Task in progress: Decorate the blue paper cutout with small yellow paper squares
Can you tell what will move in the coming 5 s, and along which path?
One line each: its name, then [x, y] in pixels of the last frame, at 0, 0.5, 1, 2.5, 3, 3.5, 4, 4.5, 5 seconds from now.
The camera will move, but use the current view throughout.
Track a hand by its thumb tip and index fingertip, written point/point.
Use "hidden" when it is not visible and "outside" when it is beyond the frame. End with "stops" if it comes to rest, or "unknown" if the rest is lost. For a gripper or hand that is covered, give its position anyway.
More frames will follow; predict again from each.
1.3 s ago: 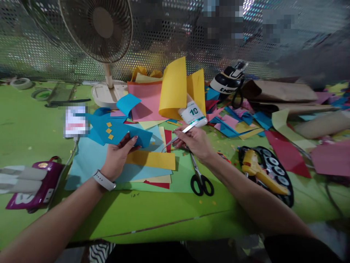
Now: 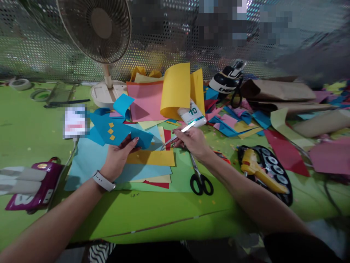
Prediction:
metal tweezers: [179, 135] [180, 134] [179, 145] [179, 146] [185, 140] [181, 134] [181, 134] [177, 126] [168, 120]
small yellow paper square: hidden hidden hidden hidden hidden hidden [161, 150] [150, 144] [141, 135]
right hand: [173, 130]/[174, 133] [174, 131]/[176, 133] [168, 146]/[166, 147] [169, 146]/[166, 147] [174, 140]/[172, 141] [174, 133]/[175, 134] [174, 130]/[175, 133] [175, 119]/[174, 121] [165, 113]/[165, 117]

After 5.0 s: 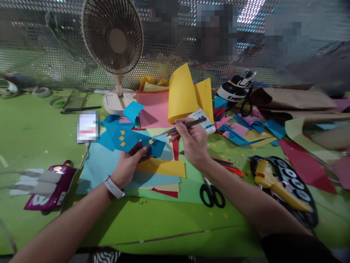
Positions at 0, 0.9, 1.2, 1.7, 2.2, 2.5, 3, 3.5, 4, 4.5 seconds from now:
metal tweezers: [178, 128] [181, 128] [181, 128] [181, 127] [172, 140] [170, 146] [176, 140] [187, 154] [170, 177] [170, 177]
small yellow paper square: [151, 142] [153, 146] [153, 147] [152, 147] [150, 145] [151, 144] [152, 143] [142, 136] [142, 135] [145, 135]
left hand: [148, 148]/[141, 144] [151, 150]/[147, 148] [150, 150]/[146, 147] [152, 150]/[149, 148] [151, 149]/[145, 145] [149, 149]/[141, 155] [151, 149]/[147, 143] [145, 145]/[138, 140] [145, 143]/[139, 140] [148, 146]/[142, 143]
right hand: [176, 121]/[176, 124] [175, 122]/[176, 125] [175, 124]/[176, 126] [181, 121]/[179, 123] [157, 146]/[158, 140] [156, 150]/[155, 145] [160, 146]/[160, 139] [177, 155]/[168, 149] [230, 176]/[214, 163] [271, 185]/[271, 182]

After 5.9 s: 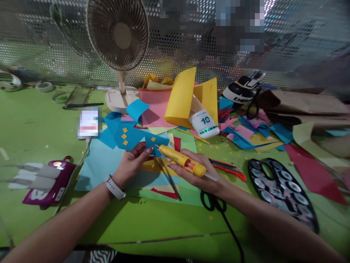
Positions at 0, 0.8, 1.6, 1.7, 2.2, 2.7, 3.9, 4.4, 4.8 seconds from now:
metal tweezers: [170, 178] [170, 178] [170, 178] [170, 178] [170, 178] [170, 178] [172, 179] [173, 163] [172, 174]
yellow hot glue gun: [181, 160] [181, 160] [181, 160] [181, 160] [181, 160] [231, 159] [289, 183] stops
small yellow paper square: [153, 139] [153, 140] [153, 139] [153, 139] [154, 141] [152, 139] [146, 133] stops
left hand: [155, 149]/[153, 146] [155, 149]/[153, 147] [155, 149]/[154, 145] [155, 150]/[154, 146] [154, 151]/[151, 146] [155, 148]/[151, 143] [149, 144]/[142, 142] stops
right hand: [170, 166]/[181, 168] [169, 166]/[180, 168] [170, 166]/[180, 168] [170, 165]/[180, 167] [170, 165]/[180, 168] [215, 165]/[226, 161] [181, 195]/[173, 192] [168, 166]/[167, 160] [163, 177]/[154, 172]

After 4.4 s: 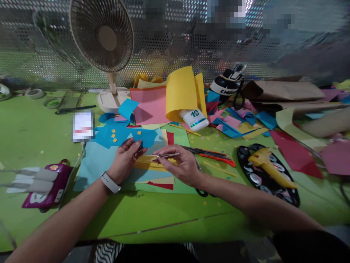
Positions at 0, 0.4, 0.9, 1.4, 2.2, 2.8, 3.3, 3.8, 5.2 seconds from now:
metal tweezers: [163, 156] [162, 165] [192, 141] [198, 141] [176, 142] [179, 142] [178, 144] [177, 146] [175, 144]
right hand: [160, 159]/[159, 154] [156, 170]/[148, 166] [184, 140]/[184, 141] [188, 142]/[187, 142] [170, 144]/[169, 143] [172, 142]/[172, 143] [172, 145]/[170, 145] [171, 148]/[168, 147] [170, 146]/[170, 145]

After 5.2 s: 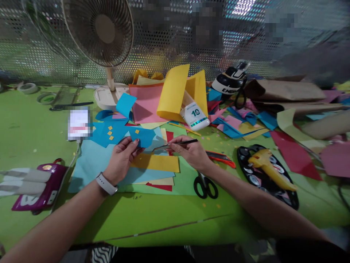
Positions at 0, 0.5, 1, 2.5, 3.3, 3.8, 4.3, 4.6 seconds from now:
metal tweezers: [175, 145] [176, 144] [187, 140] [171, 143] [178, 138] [198, 129] [173, 173] [163, 172]
small yellow paper square: [137, 131] [137, 131] [141, 132] [141, 135] [141, 139] [138, 137] [134, 131] [136, 131]
small yellow paper square: hidden [151, 152] [153, 144] [142, 142] hidden hidden [137, 136] [138, 136]
left hand: [139, 141]/[133, 140] [139, 141]/[133, 140] [142, 143]/[139, 142] [145, 146]/[139, 145] [144, 145]/[138, 149] [142, 143]/[139, 145] [143, 141]/[136, 138] [145, 142]/[136, 140]
right hand: [170, 146]/[170, 145] [171, 145]/[171, 145] [178, 139]/[177, 140] [162, 143]/[158, 142] [169, 138]/[168, 137] [189, 127]/[191, 126] [172, 171]/[163, 169] [186, 168]/[174, 166]

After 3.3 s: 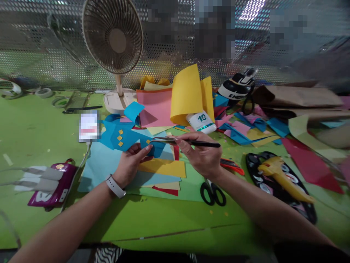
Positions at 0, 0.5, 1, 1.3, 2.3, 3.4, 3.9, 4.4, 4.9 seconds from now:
metal tweezers: [186, 142] [207, 134] [180, 176] [170, 175] stops
yellow hot glue gun: [282, 176] [282, 176] [282, 176] [282, 176] [275, 170] [181, 156] stops
small yellow paper square: [148, 142] [146, 140] [142, 134] [144, 134] [144, 133] [148, 135] stops
left hand: [152, 148]/[145, 151] [150, 146]/[146, 147] [150, 144]/[143, 141] [152, 145]/[143, 143] [151, 144]/[144, 146] [153, 147]/[147, 154] stops
right hand: [177, 142]/[176, 141] [198, 132]/[199, 130] [179, 175]/[169, 172] [193, 172]/[181, 169] [268, 177]/[275, 176] [172, 163]/[185, 165] stops

